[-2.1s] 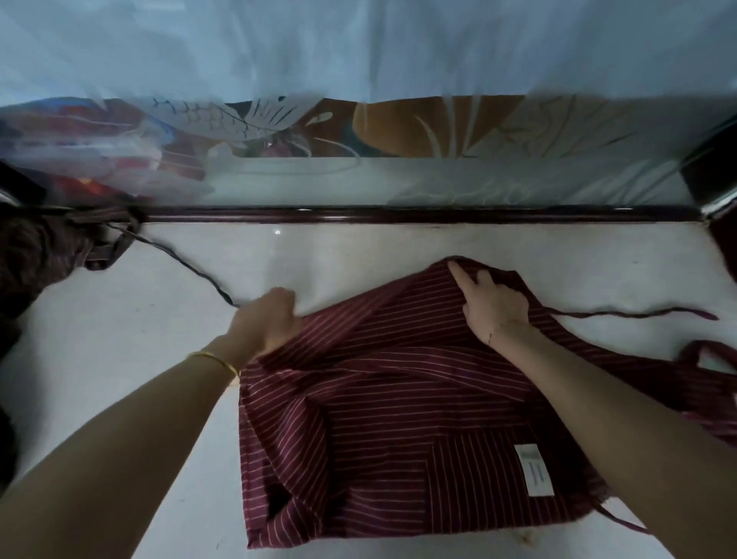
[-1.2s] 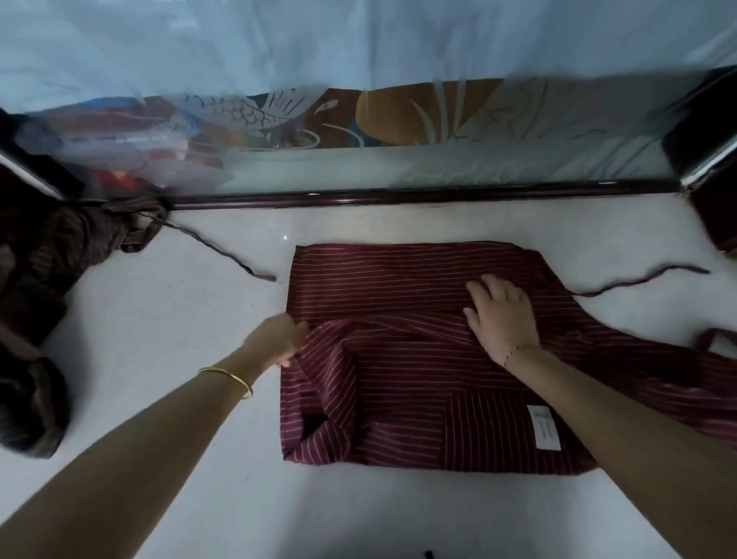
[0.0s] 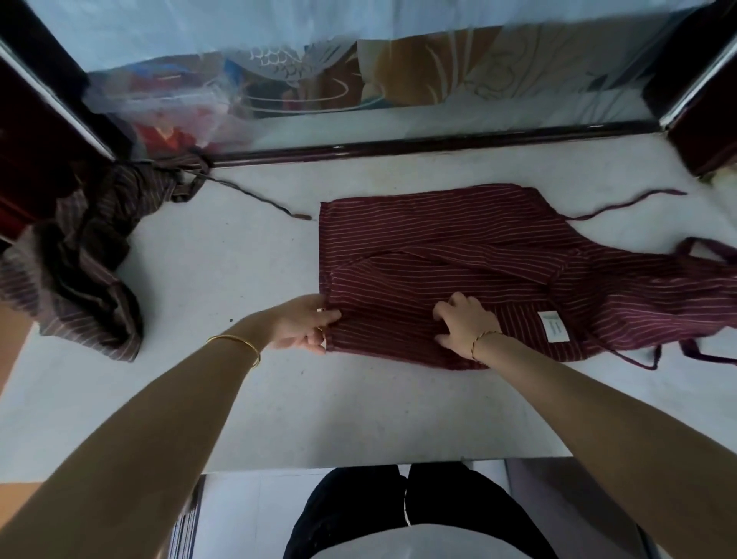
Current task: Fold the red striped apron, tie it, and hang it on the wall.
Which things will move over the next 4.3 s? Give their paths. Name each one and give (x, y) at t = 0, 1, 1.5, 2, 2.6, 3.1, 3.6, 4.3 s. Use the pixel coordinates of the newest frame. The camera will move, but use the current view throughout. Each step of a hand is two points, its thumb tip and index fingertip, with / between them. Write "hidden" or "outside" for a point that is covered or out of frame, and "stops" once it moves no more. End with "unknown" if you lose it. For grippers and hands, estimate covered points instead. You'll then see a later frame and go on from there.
red striped apron: (484, 277) (499, 262) (493, 274) (473, 288) (469, 267) (467, 270) (484, 282) (463, 288)
left hand: (341, 317)/(347, 312) (337, 305)/(336, 316) (343, 244)/(342, 234) (344, 218)/(342, 221) (329, 198)/(328, 205) (333, 209)/(317, 208) (348, 217)/(343, 209) (334, 208)/(326, 209)
right hand: (433, 335)/(434, 314) (460, 297)/(457, 289) (535, 285)/(530, 272) (457, 259)/(462, 234) (497, 184)/(501, 185) (510, 179)/(505, 183) (457, 214)/(453, 210) (444, 234)/(451, 219)

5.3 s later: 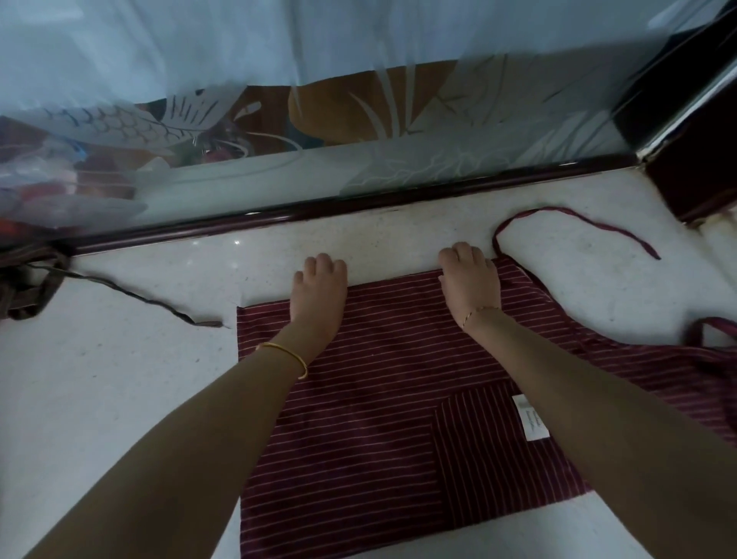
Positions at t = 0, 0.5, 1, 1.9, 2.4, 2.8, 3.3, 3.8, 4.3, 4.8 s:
red striped apron: (432, 398) (436, 417) (463, 355) (480, 388) (530, 410) (552, 413) (545, 382) (491, 383) (474, 387) (470, 421)
left hand: (335, 289)/(338, 272) (427, 381)/(422, 332) (580, 365)/(592, 347) (657, 459)/(646, 412) (648, 467)/(660, 398) (648, 469)/(676, 377) (693, 336)/(727, 406) (672, 405)/(676, 399) (561, 396)/(580, 385) (550, 410)/(557, 401)
right hand: (451, 278)/(447, 265) (545, 412)/(541, 384) (609, 403)/(610, 409) outside outside outside (726, 413)/(709, 401) (723, 410)/(735, 359) (717, 393)/(711, 385) (689, 414)/(678, 379)

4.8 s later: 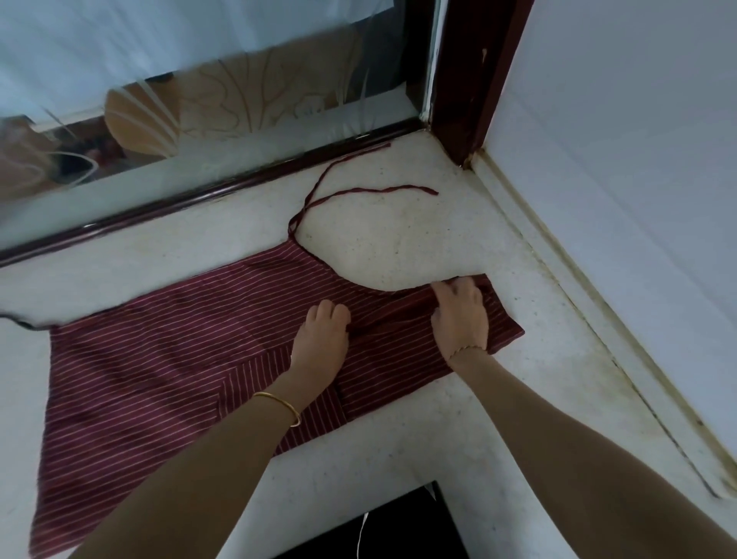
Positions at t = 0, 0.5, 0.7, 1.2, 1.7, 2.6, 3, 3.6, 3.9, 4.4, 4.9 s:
red striped apron: (259, 352) (258, 350) (260, 349) (244, 353) (249, 356) (249, 299) (253, 289) (248, 285) (259, 289) (304, 312) (311, 308)
left hand: (338, 333)/(342, 324) (334, 308)/(341, 297) (334, 330)/(341, 319) (325, 396)/(316, 363) (273, 417)/(281, 397) (135, 300)/(136, 297) (134, 292)/(137, 289) (128, 293)/(131, 283) (136, 297)/(141, 291) (167, 335)/(172, 309) (268, 325)/(277, 281)
right hand: (446, 311)/(438, 286) (410, 313)/(408, 292) (420, 315)/(412, 302) (353, 390)/(349, 329) (361, 392)/(328, 347) (311, 243)/(314, 253) (287, 233)/(305, 236) (292, 234)/(274, 219) (299, 233)/(290, 230) (357, 266)/(339, 248) (370, 301)/(369, 274)

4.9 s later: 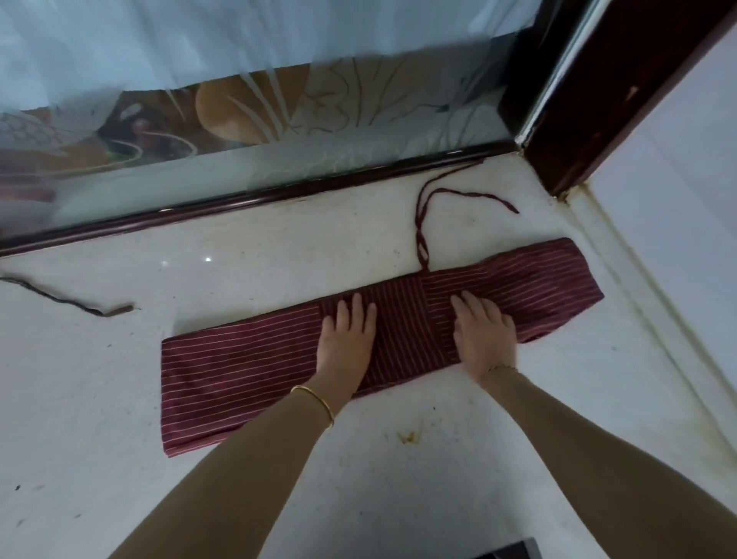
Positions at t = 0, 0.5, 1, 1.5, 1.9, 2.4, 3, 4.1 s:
red striped apron: (397, 330) (374, 329) (398, 330) (407, 329) (397, 333) (382, 326) (373, 332) (329, 350)
left hand: (353, 342)/(367, 297) (446, 315)/(430, 282) (377, 309)/(373, 283) (220, 383)/(200, 359) (213, 370)/(188, 339) (451, 332)/(445, 295) (426, 303)/(414, 280) (301, 356)/(284, 310)
right hand: (459, 330)/(459, 301) (480, 304)/(485, 276) (512, 295)/(517, 267) (305, 373)/(307, 327) (304, 366)/(308, 322) (540, 326)/(556, 340) (482, 264)/(481, 260) (444, 366)/(432, 337)

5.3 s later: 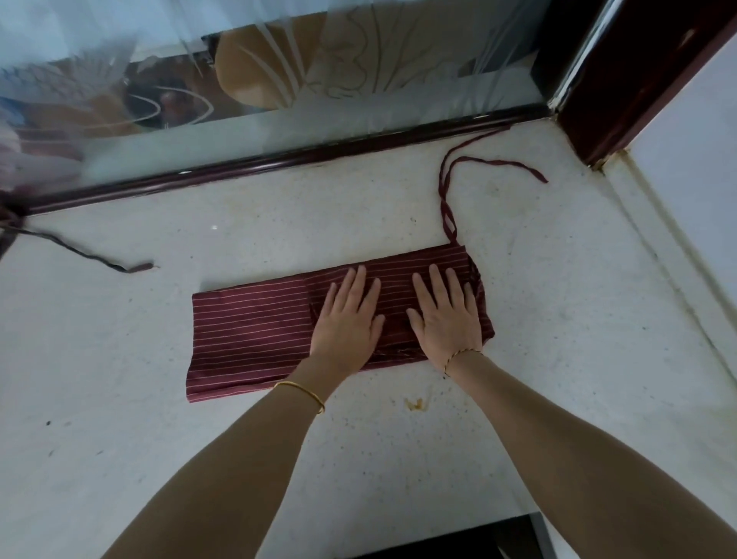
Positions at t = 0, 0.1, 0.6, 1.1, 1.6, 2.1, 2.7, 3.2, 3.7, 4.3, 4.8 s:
red striped apron: (340, 320) (342, 320) (362, 314) (346, 319) (355, 316) (360, 316) (385, 296) (421, 309) (422, 299) stops
left hand: (381, 310)/(371, 273) (374, 316)/(367, 279) (246, 339)/(194, 321) (227, 334)/(200, 338) (263, 337)/(242, 293) (232, 304)/(254, 288) (251, 316)/(276, 300) (360, 385)/(356, 380) (373, 346)/(361, 327) (376, 373)/(383, 351) (386, 329)/(375, 318)
right hand: (412, 305)/(420, 273) (411, 306)/(420, 274) (319, 328)/(300, 287) (242, 363)/(251, 306) (275, 320)/(262, 292) (239, 352)/(269, 350) (298, 376)/(297, 368) (445, 406)/(441, 406) (468, 366)/(467, 353) (470, 363)/(468, 353) (463, 355)/(468, 349)

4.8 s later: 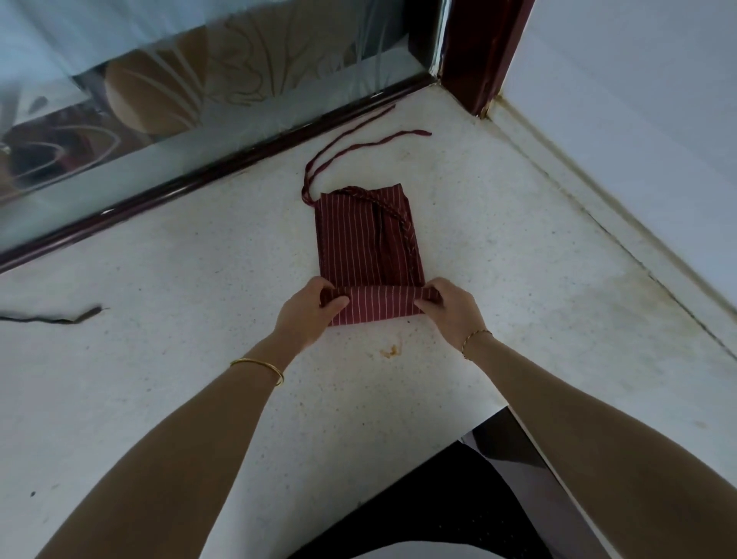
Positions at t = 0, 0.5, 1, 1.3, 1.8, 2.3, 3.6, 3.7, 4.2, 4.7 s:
red striped apron: (370, 258) (372, 260) (371, 251) (368, 268) (370, 271) (369, 278) (388, 280) (392, 275) (402, 244) (386, 230)
left hand: (345, 296)/(334, 291) (342, 293)/(326, 275) (354, 297)/(353, 278) (348, 283)/(332, 281) (355, 325)/(345, 284) (341, 285)/(322, 271) (329, 269)/(335, 242) (337, 252)/(338, 229) (332, 200)/(336, 197) (344, 228)/(350, 220)
right hand: (418, 296)/(421, 292) (418, 282)/(428, 283) (405, 309)/(410, 280) (410, 276)/(421, 276) (409, 274)/(415, 255) (395, 281)/(407, 262) (381, 274)/(376, 263) (388, 272)/(380, 259) (399, 238)/(383, 230) (379, 219)/(376, 212)

